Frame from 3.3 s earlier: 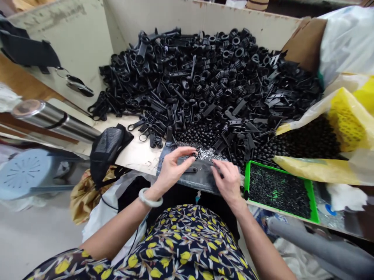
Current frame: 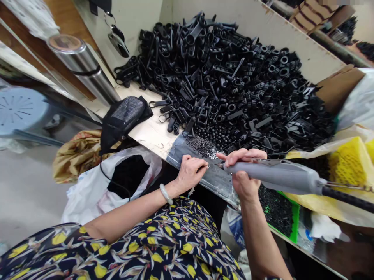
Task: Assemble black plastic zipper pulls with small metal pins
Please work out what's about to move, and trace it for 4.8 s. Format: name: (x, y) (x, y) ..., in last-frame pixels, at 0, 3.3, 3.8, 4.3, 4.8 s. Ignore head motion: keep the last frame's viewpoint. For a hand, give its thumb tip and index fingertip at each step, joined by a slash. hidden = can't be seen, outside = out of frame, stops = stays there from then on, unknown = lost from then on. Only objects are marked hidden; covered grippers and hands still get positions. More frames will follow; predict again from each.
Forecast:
gray electric screwdriver: (278, 176) (325, 239) stops
black plastic zipper pull: hidden hidden (191, 150) (194, 161) (205, 159)
right hand: (236, 172)/(246, 155) (226, 144)/(225, 143) (219, 144)/(217, 143) (221, 143)/(220, 142) (208, 163)/(210, 154)

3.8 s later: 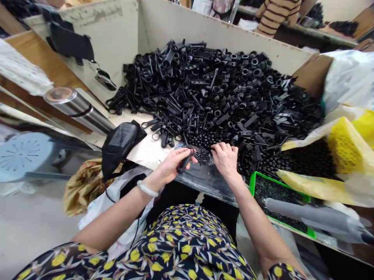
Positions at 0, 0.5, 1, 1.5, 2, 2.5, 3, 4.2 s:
black plastic zipper pull: (185, 162) (190, 172) (200, 168) (201, 171) (198, 179) (199, 183) (200, 184) (193, 181)
left hand: (194, 150)/(196, 153) (194, 166)/(196, 161) (203, 168)/(208, 165) (202, 173)/(207, 170) (203, 181)/(206, 177) (204, 184)/(206, 181) (204, 185)/(207, 182) (200, 188)/(198, 179)
right hand: (213, 150)/(212, 149) (215, 149)/(215, 147) (204, 171)/(204, 162) (204, 175)/(204, 167) (204, 183)/(202, 177) (207, 188)/(204, 178) (206, 190)/(202, 180) (200, 180)/(196, 173)

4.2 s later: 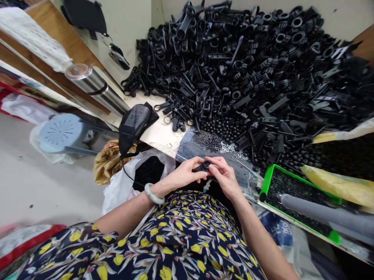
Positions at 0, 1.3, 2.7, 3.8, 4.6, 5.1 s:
black plastic zipper pull: (203, 166) (197, 148) (195, 148) (188, 147) (194, 154) (197, 154)
left hand: (210, 174)/(208, 165) (198, 149)/(198, 148) (199, 149)/(199, 150) (196, 146)/(195, 152) (208, 151)/(204, 156) (210, 153)/(208, 158)
right hand: (211, 166)/(206, 159) (219, 156)/(217, 157) (208, 151)/(206, 153) (214, 151)/(210, 150) (215, 152)/(213, 153) (213, 155)/(210, 154)

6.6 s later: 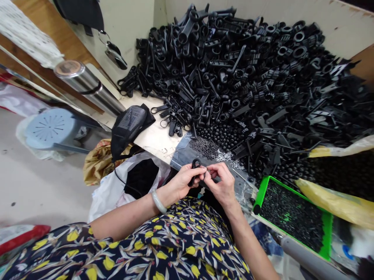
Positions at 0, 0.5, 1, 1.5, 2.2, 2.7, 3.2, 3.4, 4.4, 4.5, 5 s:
left hand: (209, 170)/(203, 175) (205, 177)/(206, 174) (203, 184)/(203, 176) (203, 182)/(201, 176) (198, 181)/(197, 177) (199, 182)/(197, 178) (199, 183)/(198, 174) (201, 186)/(200, 173) (202, 164)/(198, 160) (202, 167)/(200, 160) (204, 171)/(205, 160)
right hand: (208, 172)/(207, 170) (213, 176)/(212, 173) (204, 179)/(203, 176) (203, 179)/(199, 177) (203, 175)/(203, 178) (204, 176)/(203, 178) (201, 179)/(198, 178) (200, 183)/(197, 181) (256, 153)/(256, 150) (242, 161)/(243, 156) (205, 178)/(205, 168)

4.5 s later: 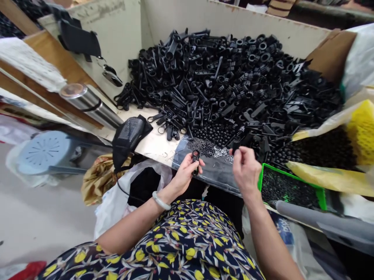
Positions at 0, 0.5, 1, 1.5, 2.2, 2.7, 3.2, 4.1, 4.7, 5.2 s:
black plastic zipper pull: (195, 160) (200, 160) (204, 162) (200, 174) (206, 190) (203, 198) (199, 198) (211, 166) (217, 157) (208, 164)
left hand: (201, 162)/(199, 156) (204, 165)/(203, 156) (210, 162)/(207, 162) (206, 175)/(207, 172) (213, 199)/(210, 189) (212, 209)/(203, 202) (208, 207)/(200, 205) (208, 174)/(211, 175) (210, 165)/(216, 164) (202, 170)/(209, 169)
right hand: (236, 152)/(236, 148) (206, 171)/(205, 163) (206, 174)/(206, 164) (216, 186)/(219, 174) (203, 199)/(211, 210) (204, 213)/(212, 220) (203, 211)/(206, 220) (209, 169)/(205, 160) (214, 158)/(208, 160) (208, 168)/(201, 169)

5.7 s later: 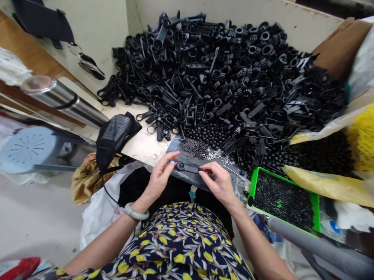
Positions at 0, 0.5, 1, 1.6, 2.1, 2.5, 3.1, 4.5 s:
black plastic zipper pull: (188, 167) (195, 166) (198, 169) (194, 171) (200, 171) (199, 171) (199, 170) hidden
left hand: (174, 163)/(180, 155) (200, 169)/(200, 167) (198, 171)/(201, 167) (194, 171)/(198, 169) (197, 169)/(203, 167) (201, 170)/(204, 168) stops
right hand: (200, 173)/(199, 171) (212, 143)/(214, 140) (206, 171)/(206, 162) (201, 172)/(201, 167) (203, 174)/(203, 170) (205, 173)/(201, 171) (219, 169)/(217, 165) (264, 231)/(269, 228)

